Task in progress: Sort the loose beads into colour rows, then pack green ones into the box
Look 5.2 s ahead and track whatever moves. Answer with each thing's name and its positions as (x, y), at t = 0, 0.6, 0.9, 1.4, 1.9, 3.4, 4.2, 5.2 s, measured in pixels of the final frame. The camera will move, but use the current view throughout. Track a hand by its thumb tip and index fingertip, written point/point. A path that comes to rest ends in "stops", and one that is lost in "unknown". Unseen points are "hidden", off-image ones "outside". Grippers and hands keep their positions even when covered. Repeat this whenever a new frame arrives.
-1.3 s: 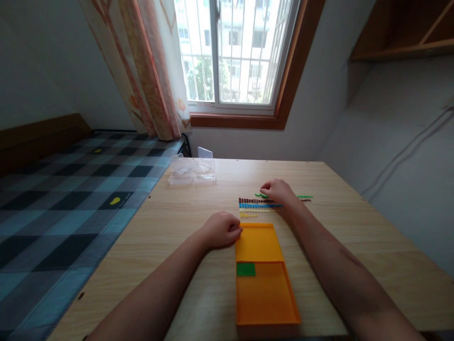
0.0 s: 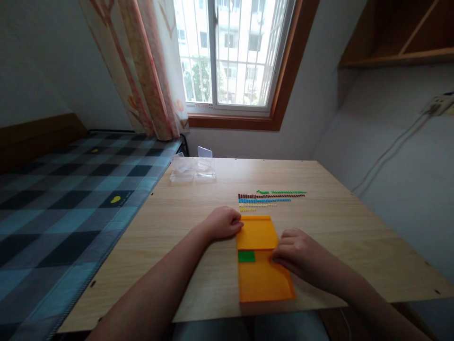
small green bead: (270, 260) (261, 260) (262, 262) (260, 255) (259, 253) (258, 251) hidden hidden
small green bead: hidden hidden hidden hidden hidden (257, 192) (257, 189) (269, 258)
right hand: (274, 257)/(275, 266) (265, 262)/(268, 268) (266, 263)/(268, 270) (266, 260)/(262, 265) (265, 260)/(264, 265) (265, 258)/(260, 263) (258, 189)/(258, 188) (271, 253)/(272, 259)

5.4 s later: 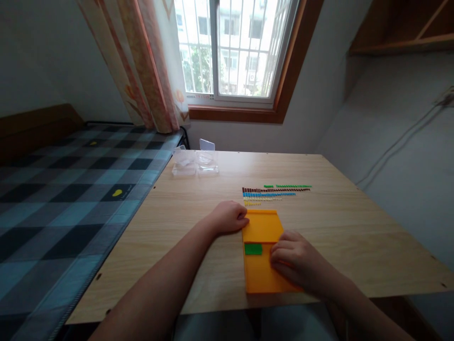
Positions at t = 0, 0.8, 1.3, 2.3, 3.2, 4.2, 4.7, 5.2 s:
small green bead: (271, 261) (263, 247) (264, 248) (263, 249) hidden hidden hidden hidden
right hand: (273, 259)/(275, 268) (271, 251)/(265, 253) (270, 250)/(267, 254) (268, 251)/(268, 256) (275, 175)/(273, 176) (262, 184)/(261, 184) (260, 184)/(259, 185) (258, 184)/(258, 185)

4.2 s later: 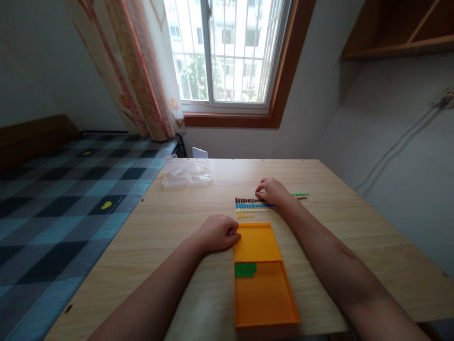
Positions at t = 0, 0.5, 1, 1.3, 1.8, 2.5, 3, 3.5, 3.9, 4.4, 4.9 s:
small green bead: (256, 194) (252, 196) (253, 194) (252, 193) (261, 180) (265, 288) (265, 291) (263, 283) (256, 276) (255, 274) hidden
right hand: (257, 193)/(256, 194) (255, 193)/(254, 194) (253, 193)/(253, 195) (253, 193)/(253, 194) (261, 182)/(261, 184) (270, 289)/(277, 303) (268, 287)/(270, 300) (267, 284)/(267, 292) (265, 280)/(259, 284) (262, 280)/(256, 279) (284, 238)/(276, 234)

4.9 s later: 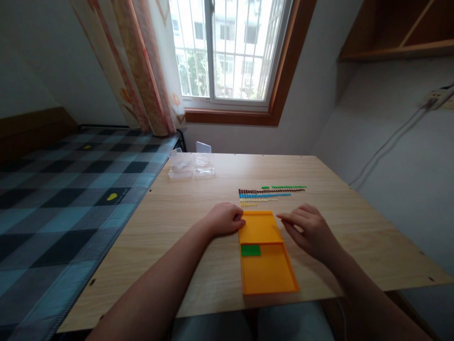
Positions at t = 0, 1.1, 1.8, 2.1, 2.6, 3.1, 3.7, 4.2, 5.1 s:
small green bead: (262, 188) hidden hidden hidden hidden hidden (282, 233) (270, 264) (270, 268)
right hand: (285, 221)/(277, 218) (261, 187)/(256, 187) (260, 186)/(255, 191) (261, 185)/(257, 191) (259, 186)/(255, 191) (262, 184)/(258, 189) (287, 244)/(277, 241) (279, 286)/(270, 278) (272, 267)/(276, 275)

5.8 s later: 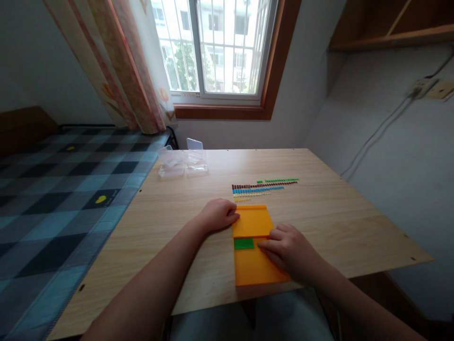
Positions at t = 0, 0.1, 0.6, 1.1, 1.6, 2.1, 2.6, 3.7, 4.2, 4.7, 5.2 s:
small green bead: hidden hidden hidden hidden (257, 182) (257, 182) (256, 182) (257, 247) (256, 245) (253, 243) hidden
left hand: (236, 216)/(228, 220) (236, 216)/(228, 220) (236, 217)/(229, 220) (236, 217)/(229, 221) (233, 218)/(226, 220) (234, 208)/(221, 214) (233, 201)/(219, 210) (233, 215)/(223, 216) (234, 215)/(224, 216) (233, 215)/(224, 216) (233, 211)/(222, 214)
right hand: (263, 248)/(261, 252) (261, 246)/(258, 248) (262, 248)/(261, 253) (261, 247)/(261, 253) (271, 172)/(269, 172) (260, 180)/(259, 180) (257, 183)/(255, 183) (263, 249)/(268, 253) (264, 248)/(270, 252) (262, 244)/(264, 247) (268, 196)/(262, 197)

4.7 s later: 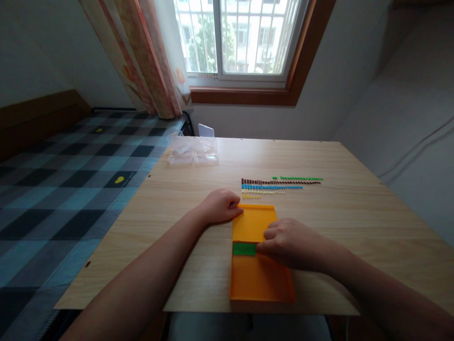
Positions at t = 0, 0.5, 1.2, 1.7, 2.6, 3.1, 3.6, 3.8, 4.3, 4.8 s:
small green bead: hidden (273, 178) (273, 178) (273, 178) (282, 179) (264, 259) (260, 256) (257, 253) (255, 251) hidden
left hand: (239, 212)/(228, 212) (239, 208)/(227, 209) (239, 202)/(226, 205) (239, 202)/(226, 206) (240, 202)/(227, 206) (240, 208)/(229, 209) (240, 208)/(230, 209) (240, 208)/(230, 209) (240, 209)/(230, 209) (240, 203)/(227, 206)
right hand: (267, 250)/(270, 254) (281, 197)/(274, 197) (285, 173)/(284, 172) (276, 176)/(274, 176) (284, 182)/(280, 184) (270, 263)/(266, 266) (268, 262)/(261, 264) (264, 258)/(258, 259) (262, 257)/(256, 255) (293, 179)/(290, 178)

